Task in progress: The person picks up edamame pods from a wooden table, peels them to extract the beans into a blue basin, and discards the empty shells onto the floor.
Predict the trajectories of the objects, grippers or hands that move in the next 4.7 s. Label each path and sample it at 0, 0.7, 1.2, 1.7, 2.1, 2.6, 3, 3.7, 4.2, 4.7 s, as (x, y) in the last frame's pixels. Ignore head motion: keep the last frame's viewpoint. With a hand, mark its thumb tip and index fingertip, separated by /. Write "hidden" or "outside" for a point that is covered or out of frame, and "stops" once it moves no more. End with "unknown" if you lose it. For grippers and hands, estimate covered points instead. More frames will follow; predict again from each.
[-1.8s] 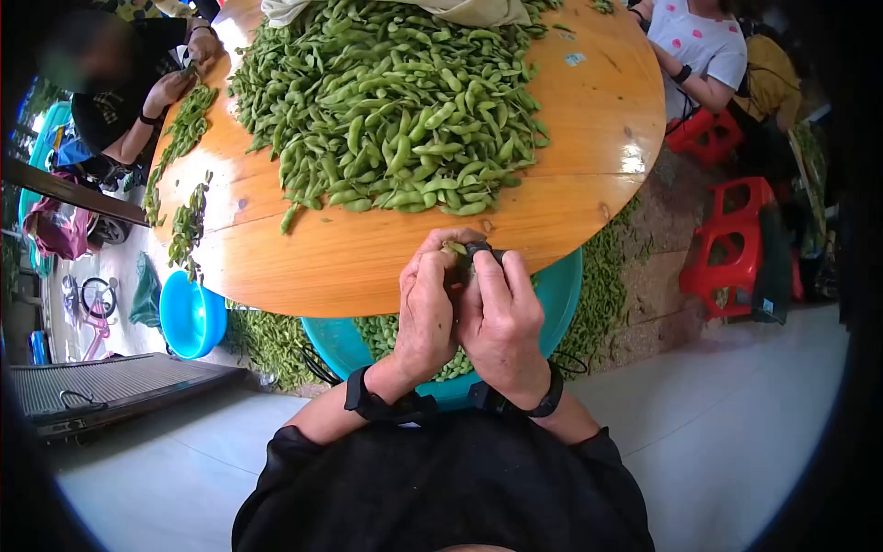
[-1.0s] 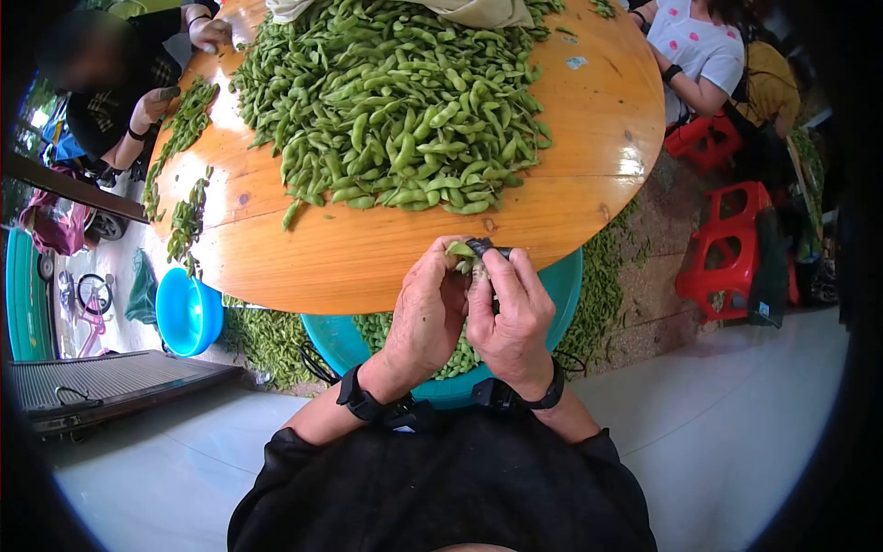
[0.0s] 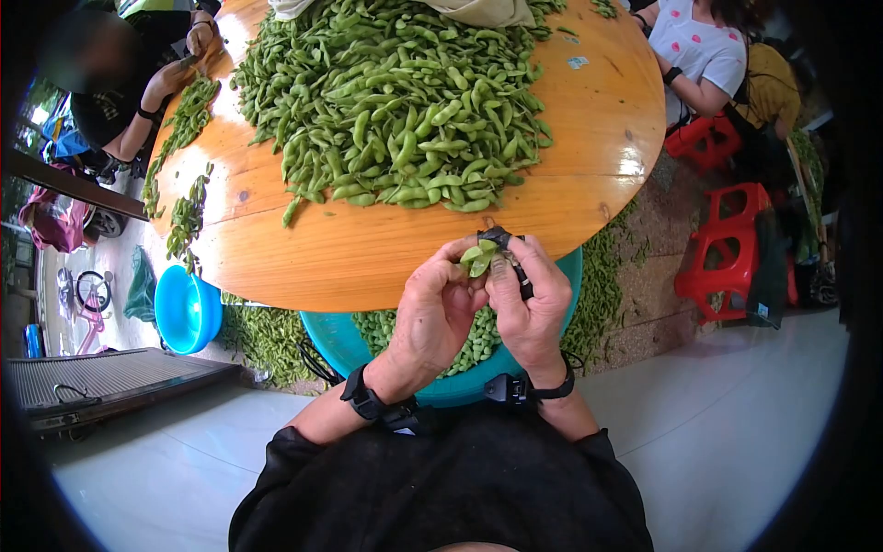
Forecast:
black peeling tool: (505, 251) (651, 284) (488, 277) (491, 270) (491, 270) (479, 261) (598, 253) (579, 265) (496, 263) (497, 272)
green edamame pod: (291, 211) (288, 210) (450, 271) (477, 283) (476, 271) (459, 267) (578, 254) hidden hidden hidden
green edamame pod: hidden hidden hidden hidden hidden hidden hidden (445, 201) (477, 247) (480, 272)
left hand: (457, 263)/(477, 236) (290, 220)/(284, 206) (435, 280)/(437, 279) (457, 274)/(457, 292) (473, 279)/(461, 273) (456, 281)/(477, 274) (485, 326)/(507, 305) (442, 228)/(459, 193) (459, 266)/(461, 250) (461, 282)/(463, 262)
right hand: (497, 262)/(494, 244) (647, 293)/(651, 276) (486, 295)/(469, 271) (498, 285)/(477, 274) (485, 286)/(481, 269) (479, 285)/(479, 262) (591, 266)/(584, 255) (570, 271)/(569, 250) (489, 268)/(471, 248) (498, 286)/(479, 272)

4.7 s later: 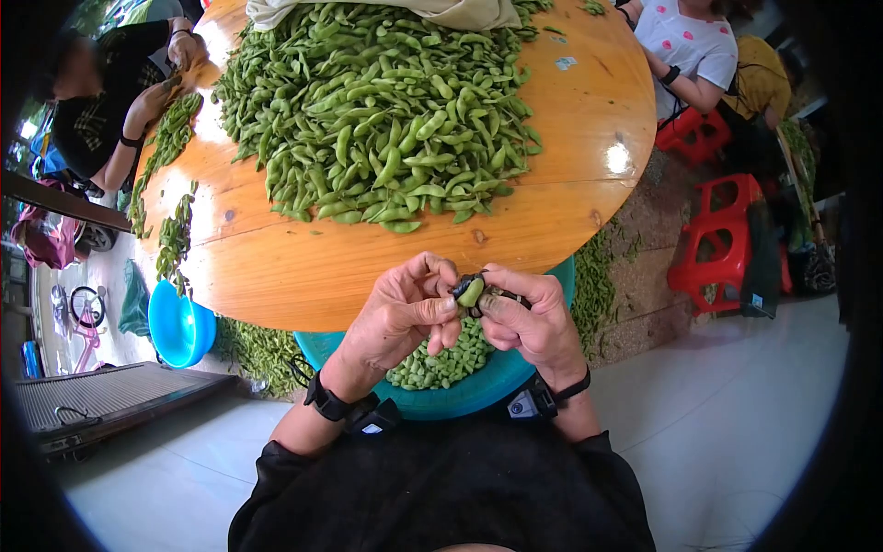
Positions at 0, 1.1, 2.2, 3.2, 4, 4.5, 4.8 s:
black peeling tool: (487, 291) (481, 267) (478, 279) (507, 277) (475, 280) (476, 296) (479, 285)
green edamame pod: (470, 291) (458, 270) (457, 279) hidden hidden hidden hidden
green edamame pod: (400, 225) (400, 225) (400, 225) (376, 225) (454, 277) (456, 307) (458, 295)
left hand: (451, 303)/(452, 281) (456, 280)/(481, 253) (451, 283)/(469, 282) (385, 246)/(389, 223) (436, 291)/(437, 280) (441, 304)/(431, 300) (442, 290)/(435, 291)
right hand: (489, 305)/(469, 291) (479, 291)/(477, 264) (482, 293)/(478, 272) (508, 287)/(500, 264) (473, 299)/(456, 272) (481, 307)/(456, 286) (481, 303)/(459, 281)

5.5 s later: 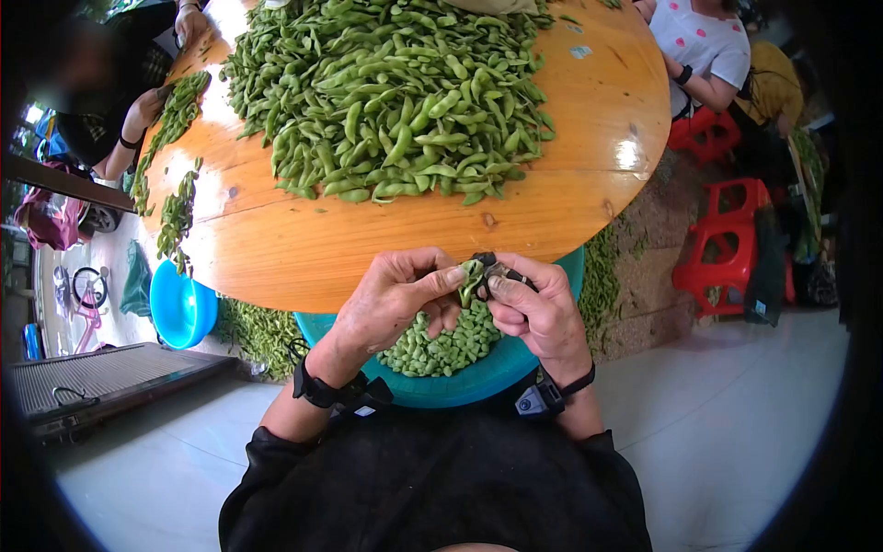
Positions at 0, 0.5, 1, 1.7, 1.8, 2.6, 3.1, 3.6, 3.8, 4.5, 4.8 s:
black peeling tool: (497, 270) (498, 259) (509, 264) (503, 266) (507, 266) (583, 269) (474, 246) (478, 252) (480, 264) (513, 258) (499, 269)
green edamame pod: hidden hidden hidden hidden hidden (392, 203) (451, 231) (464, 243) (469, 262) (442, 236) (470, 265)
left hand: (460, 269)/(462, 293) (466, 260)/(480, 254) (462, 261)/(475, 259) (459, 281)/(472, 259) (463, 279)/(474, 265) (385, 216)/(390, 191) (441, 251)/(435, 240) (444, 258)/(440, 248) (450, 273)/(442, 260) (439, 244)/(442, 226) (465, 283)/(458, 266)
right hand: (494, 291)/(481, 279) (488, 273)/(496, 252) (492, 271)/(495, 249) (487, 273)/(496, 253) (493, 274)/(503, 253) (580, 275)/(580, 255) (468, 253)/(449, 233) (477, 263)/(457, 245) (486, 266)/(462, 251) (503, 274)/(499, 245) (495, 277)/(475, 255)

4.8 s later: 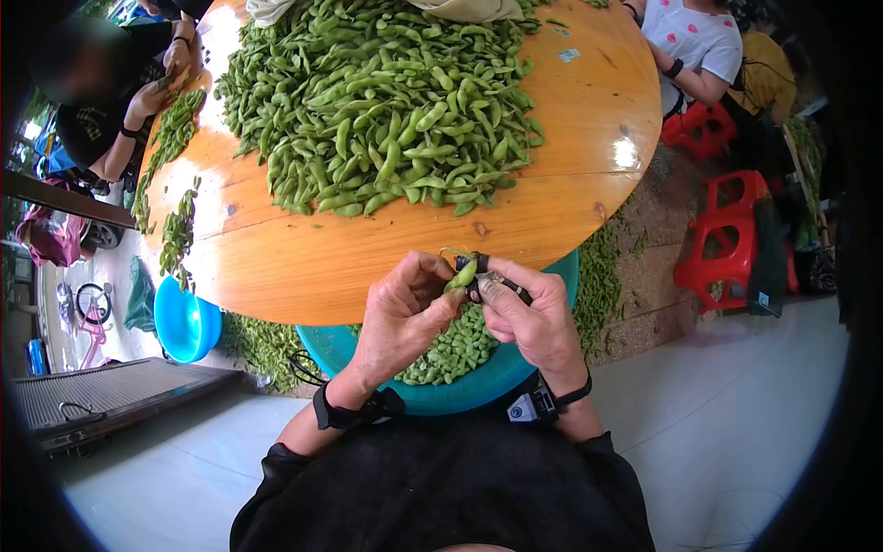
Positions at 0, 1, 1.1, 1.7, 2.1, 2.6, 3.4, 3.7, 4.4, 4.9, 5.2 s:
black peeling tool: (490, 277) (485, 293) (487, 293) (472, 279) (481, 276) (482, 271) (468, 286) (467, 277) (675, 293) (577, 269) (488, 258)
green edamame pod: (462, 275) (460, 299) (462, 303) (448, 278) (460, 282) (446, 281) (434, 282) (434, 276) (632, 292) hidden hidden
green edamame pod: hidden hidden hidden hidden hidden hidden hidden hidden hidden (444, 162) (470, 238)
left hand: (457, 292)/(451, 276) (452, 300)/(456, 309) (453, 304)/(459, 315) (451, 282)/(456, 288) (457, 293)/(468, 283) (455, 292)/(461, 294) (426, 271)/(446, 275) (441, 278)/(459, 276) (449, 312)/(467, 293) (458, 191)/(468, 169) (449, 245)/(449, 242)
right hand: (486, 285)/(467, 264) (483, 312)/(473, 294) (485, 315)/(475, 297) (468, 296)/(467, 276) (488, 283)/(485, 263) (476, 283)/(476, 258) (463, 307)/(464, 282) (464, 294)/(462, 264) (665, 295)/(671, 277) (571, 275)/(572, 254) (482, 264)/(467, 242)

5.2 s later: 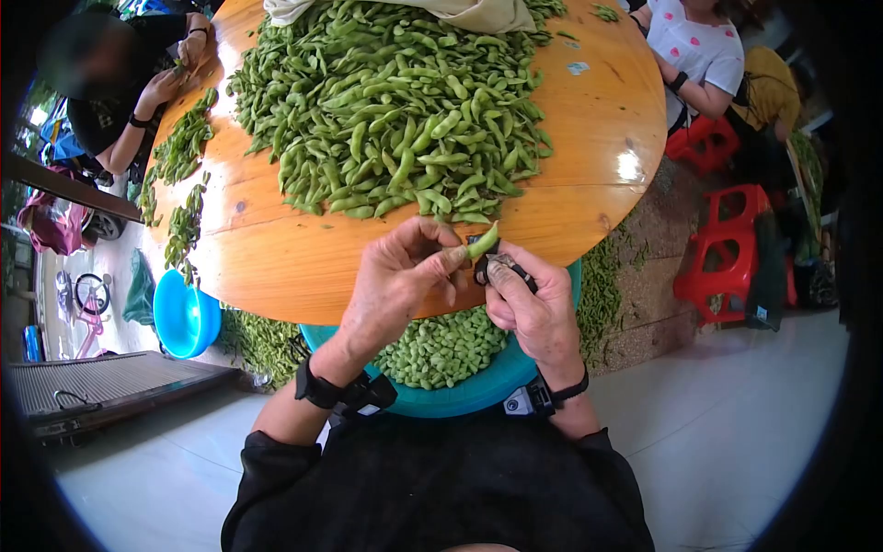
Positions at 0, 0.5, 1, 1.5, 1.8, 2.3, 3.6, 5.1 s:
black peeling tool: (497, 264) (491, 275) (496, 291) (475, 276) (492, 286) (485, 282) (638, 285) (500, 289)
green edamame pod: (481, 244) (484, 279) (475, 280) (448, 273) (466, 280) (459, 290) (619, 268) hidden
left hand: (461, 250)/(461, 247) (459, 282)/(458, 263) (467, 285)/(468, 278) (453, 284)/(473, 259) (458, 292)/(478, 285) (450, 291)/(481, 269) (471, 358)/(493, 348) (479, 296)/(475, 299)
right hand: (492, 270)/(477, 248) (503, 280)/(481, 266) (493, 303)/(490, 283) (469, 296)/(467, 275) (480, 296)/(476, 283) (482, 304)/(480, 284) (634, 287)/(639, 269) (496, 304)/(489, 282)

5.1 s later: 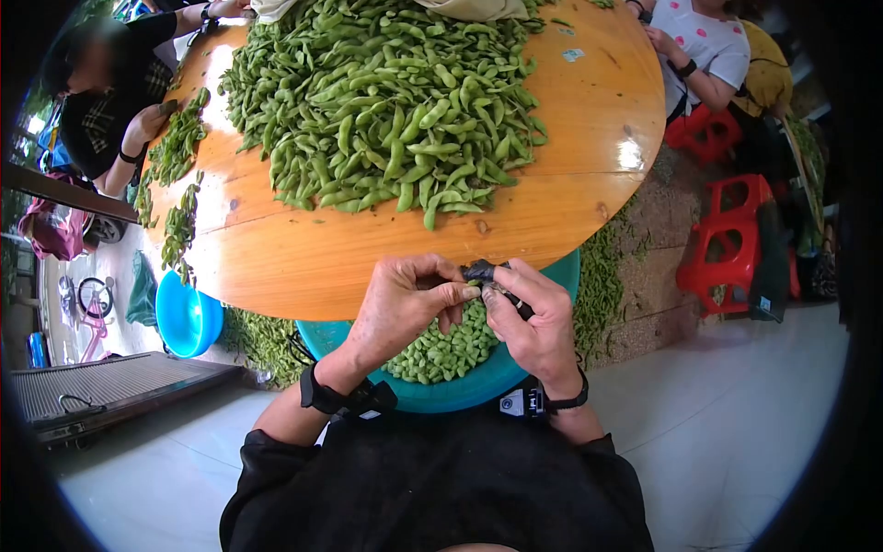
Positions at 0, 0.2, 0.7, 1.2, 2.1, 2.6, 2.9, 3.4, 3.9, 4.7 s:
black peeling tool: (493, 282) (493, 285) (630, 289) (472, 267) (476, 288) (579, 278) (636, 287) (496, 253) (472, 248) (481, 278)
green edamame pod: (432, 211) (432, 211) (412, 205) (453, 259) (455, 280) (557, 274) hidden hidden hidden hidden
green edamame pod: hidden hidden hidden hidden hidden hidden (418, 185) (433, 227) (455, 240) (453, 266)
left hand: (471, 289)/(467, 292) (468, 293)/(465, 294) (427, 229)/(421, 208) (443, 270)/(431, 261) (447, 293)/(453, 259) (458, 329)/(475, 282) (428, 209)/(428, 186) (427, 237)/(435, 236) (434, 254)/(432, 249) (466, 281)/(456, 266)
right hand: (488, 297)/(481, 274) (496, 300)/(477, 285) (632, 296)/(633, 275) (469, 282)/(449, 262) (467, 301)/(463, 284) (572, 284)/(571, 267) (633, 295)/(635, 276) (489, 268)/(478, 242) (470, 253)/(450, 240) (469, 291)/(463, 272)

